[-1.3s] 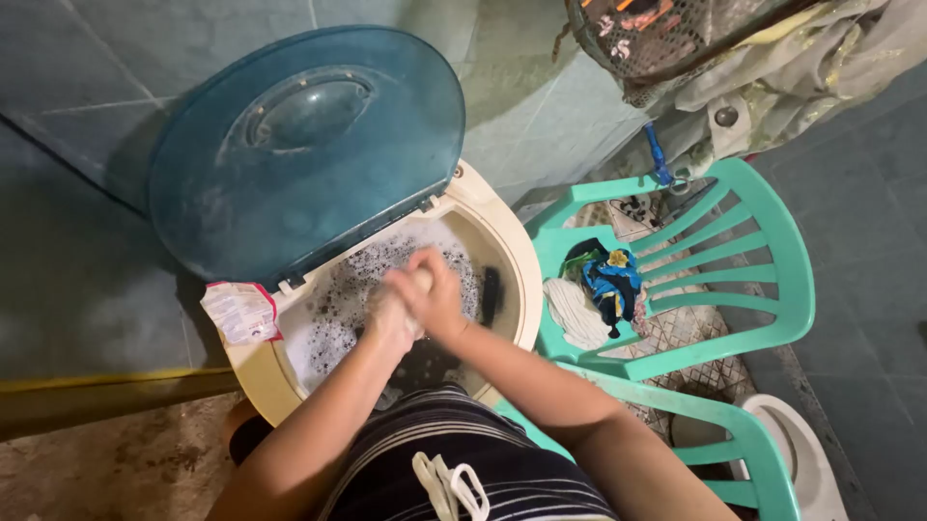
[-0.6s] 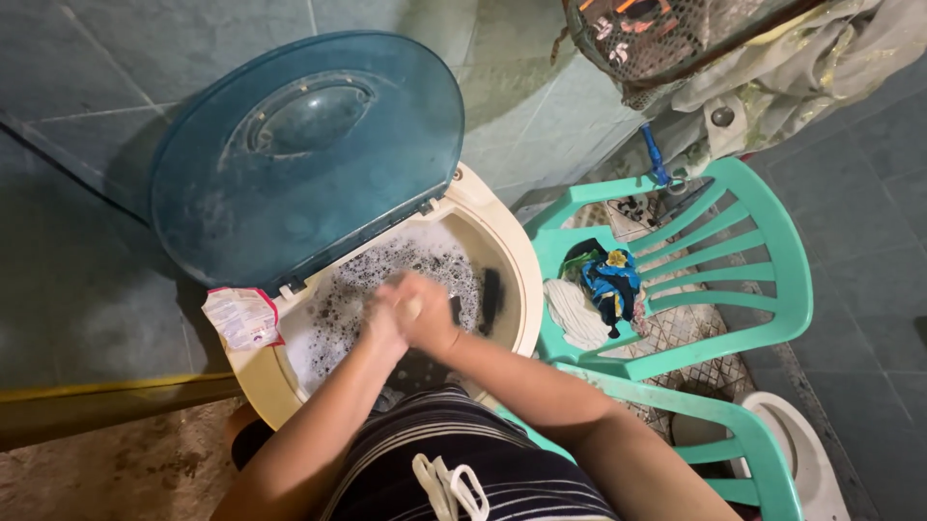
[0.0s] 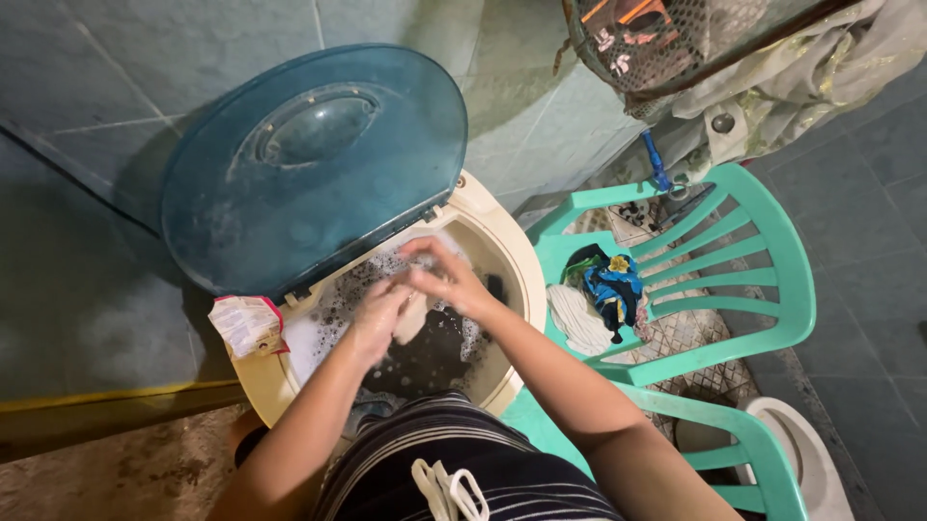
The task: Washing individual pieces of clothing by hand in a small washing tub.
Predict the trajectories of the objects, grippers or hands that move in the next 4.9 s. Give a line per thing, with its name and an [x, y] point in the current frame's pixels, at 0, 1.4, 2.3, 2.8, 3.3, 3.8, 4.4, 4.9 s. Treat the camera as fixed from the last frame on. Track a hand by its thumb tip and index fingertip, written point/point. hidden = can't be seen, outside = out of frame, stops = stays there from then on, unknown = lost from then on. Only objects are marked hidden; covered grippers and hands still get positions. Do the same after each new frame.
small beige patterned garment: [410, 316] [399, 300] [413, 332] [435, 308] [412, 330] [420, 329] [426, 328] [408, 293]
left hand: [408, 277]/[425, 284] [406, 275]/[428, 283] [413, 288]/[419, 292] [417, 294]/[424, 300] [414, 273]/[430, 297] [418, 288]/[427, 296] [435, 290]/[444, 299] [345, 257]/[371, 263]
right hand: [414, 266]/[411, 251] [375, 304]/[390, 314] [387, 288]/[403, 302] [460, 270]/[451, 268] [393, 295]/[408, 312] [415, 283]/[413, 293] [438, 243]/[425, 245] [464, 279]/[455, 279]

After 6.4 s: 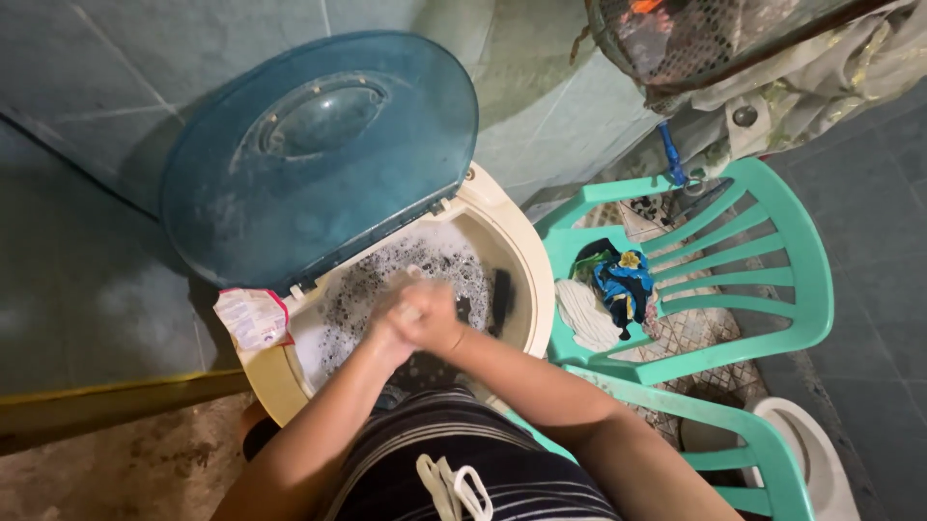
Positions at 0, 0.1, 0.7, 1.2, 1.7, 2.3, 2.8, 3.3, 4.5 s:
small beige patterned garment: [408, 307] [421, 322] [418, 315] [391, 310] [416, 321] [394, 313] [409, 309] [402, 290] [403, 306]
left hand: [421, 279]/[429, 285] [422, 285]/[440, 298] [404, 318]/[398, 324] [386, 268]/[397, 281] [403, 272]/[425, 285] [401, 274]/[422, 284] [390, 259]/[407, 263] [379, 253]/[397, 247] [401, 270]/[416, 276]
right hand: [394, 300]/[406, 312] [411, 266]/[426, 277] [439, 272]/[445, 286] [358, 320]/[377, 320] [402, 259]/[414, 281] [371, 303]/[392, 319] [418, 262]/[418, 268] [415, 304]/[404, 263] [377, 313]/[387, 301]

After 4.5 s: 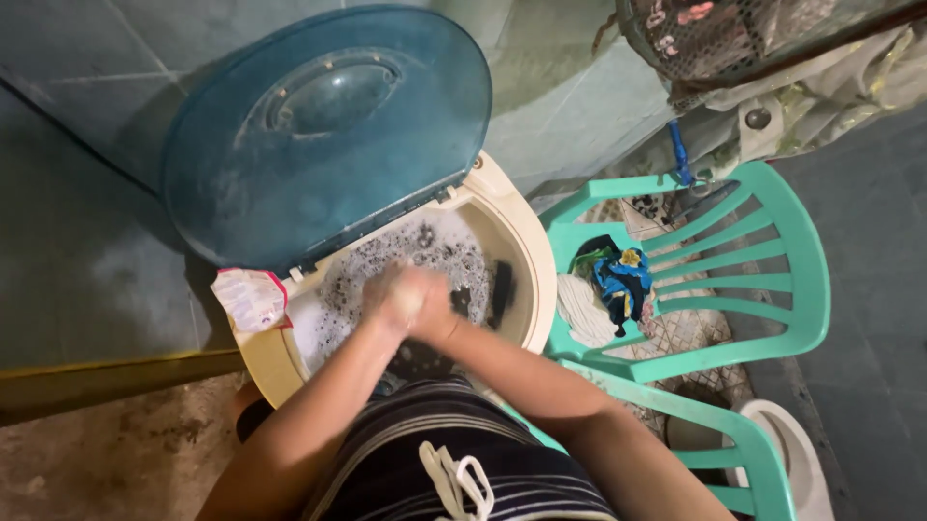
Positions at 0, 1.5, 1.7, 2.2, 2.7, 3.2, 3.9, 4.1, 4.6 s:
small beige patterned garment: [407, 297] [420, 304] [433, 293] [438, 304] [421, 320] [416, 286] [408, 292] [415, 281] [424, 297]
left hand: [407, 260]/[421, 266] [409, 290]/[412, 296] [408, 259]/[411, 277] [406, 265]/[430, 291] [405, 266]/[425, 294] [386, 249]/[383, 254] [392, 263]/[392, 245] [374, 252]/[387, 251] [414, 272]/[432, 269]
right hand: [381, 303]/[392, 291] [453, 274]/[454, 277] [461, 248]/[432, 263] [404, 284]/[398, 275] [392, 281]/[394, 286] [447, 277]/[452, 284] [430, 305]/[428, 303] [434, 276]/[428, 277] [384, 319]/[390, 324]

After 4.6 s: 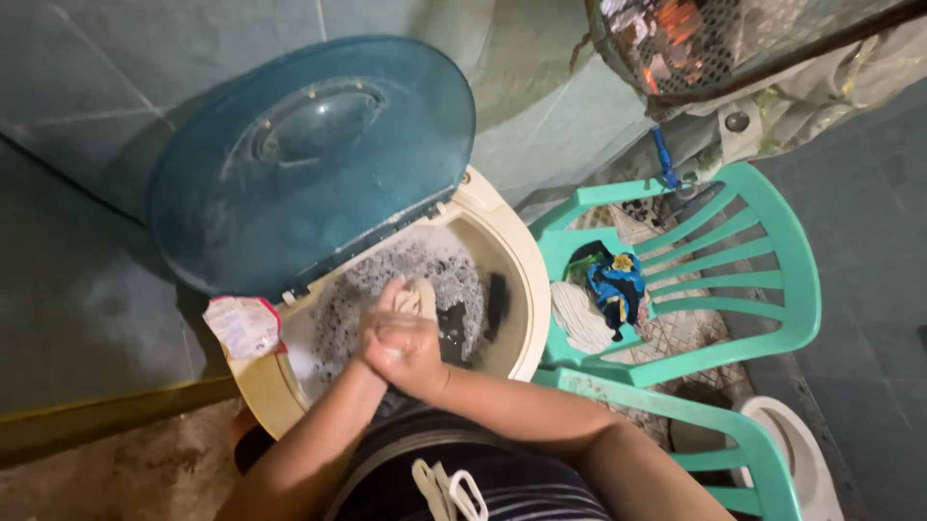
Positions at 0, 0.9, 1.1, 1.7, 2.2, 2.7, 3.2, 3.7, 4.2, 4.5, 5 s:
small beige patterned garment: [411, 307] [417, 317] [434, 312] [417, 291] [424, 348] [411, 323] [422, 277] [401, 289] [380, 326] [387, 321] [402, 318]
left hand: [401, 283]/[419, 279] [408, 303]/[412, 301] [392, 281]/[405, 276] [366, 264]/[381, 266] [401, 279]/[423, 290] [408, 273]/[422, 302] [406, 264]/[425, 254] [348, 264]/[368, 276] [397, 276]/[415, 275] [394, 288]/[406, 301] [365, 306]/[366, 307]
right hand: [371, 331]/[377, 336] [421, 300]/[415, 298] [424, 309]/[421, 306] [460, 282]/[455, 273] [395, 287]/[396, 295] [418, 261]/[422, 267] [430, 295]/[414, 247] [409, 276]/[394, 248] [358, 330]/[367, 329] [380, 310]/[385, 302] [436, 291]/[440, 297]

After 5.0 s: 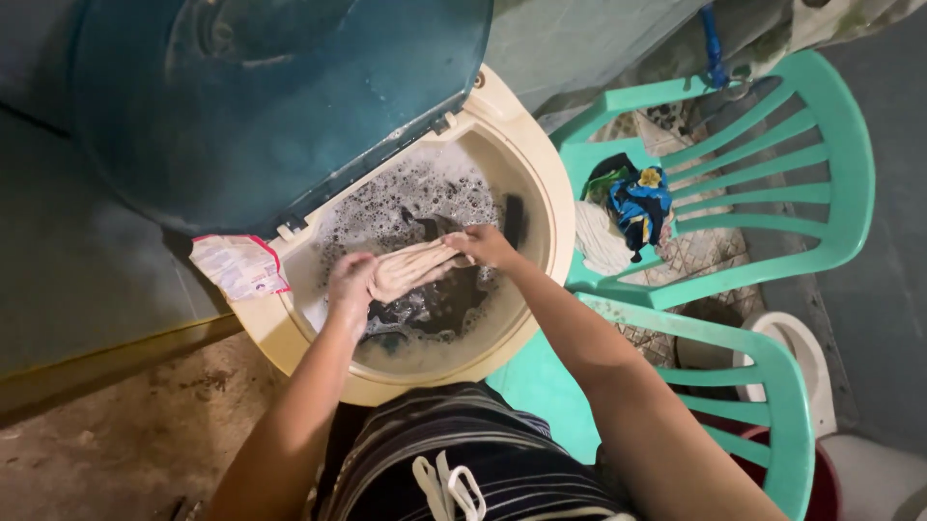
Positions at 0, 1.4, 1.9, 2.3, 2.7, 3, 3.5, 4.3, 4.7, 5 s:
small beige patterned garment: [413, 268] [435, 280] [440, 283] [444, 297] [457, 278] [428, 254] [418, 283] [435, 286] [463, 270] [434, 265]
left hand: [372, 257]/[373, 257] [400, 299]/[397, 302] [402, 302]/[402, 301] [420, 308]/[422, 286] [423, 293]/[442, 280] [418, 206]/[435, 230] [417, 248]/[421, 265] [430, 300]/[418, 255] [435, 281]/[433, 270] [416, 295]/[410, 264]
right hand: [449, 238]/[453, 243] [471, 252]/[483, 246] [459, 269]/[466, 265] [459, 270]/[459, 277] [488, 284]/[467, 262] [392, 258]/[414, 267] [426, 222]/[433, 243] [439, 281]/[442, 270] [512, 237]/[487, 259] [441, 264]/[452, 267]

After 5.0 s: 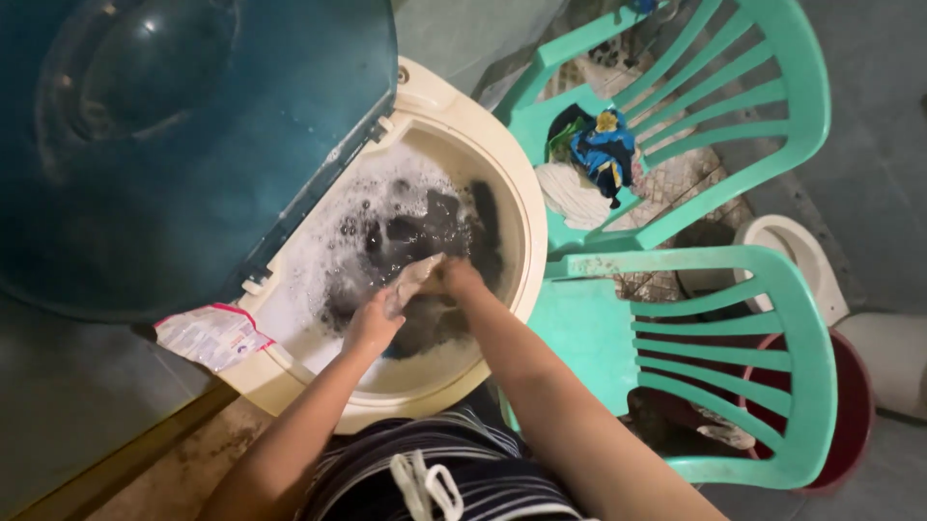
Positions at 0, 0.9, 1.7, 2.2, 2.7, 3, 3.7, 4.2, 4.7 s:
small beige patterned garment: [414, 281] [416, 273] [564, 254] [684, 129] [562, 251] [461, 269] [405, 295] [413, 263] [411, 231]
left hand: [402, 319]/[387, 289] [433, 287]/[427, 266] [474, 240]/[476, 253] [465, 254]/[465, 260] [479, 257]/[464, 246] [437, 261]/[439, 252] [381, 304]/[377, 299] [402, 259]/[399, 247] [412, 228]/[415, 216]
right hand: [422, 276]/[435, 275] [423, 244]/[416, 248] [607, 208]/[578, 229] [708, 124]/[690, 130] [595, 145]/[572, 171] [448, 204]/[435, 199] [423, 266]/[428, 260] [425, 243]/[417, 255] [400, 225]/[406, 224]

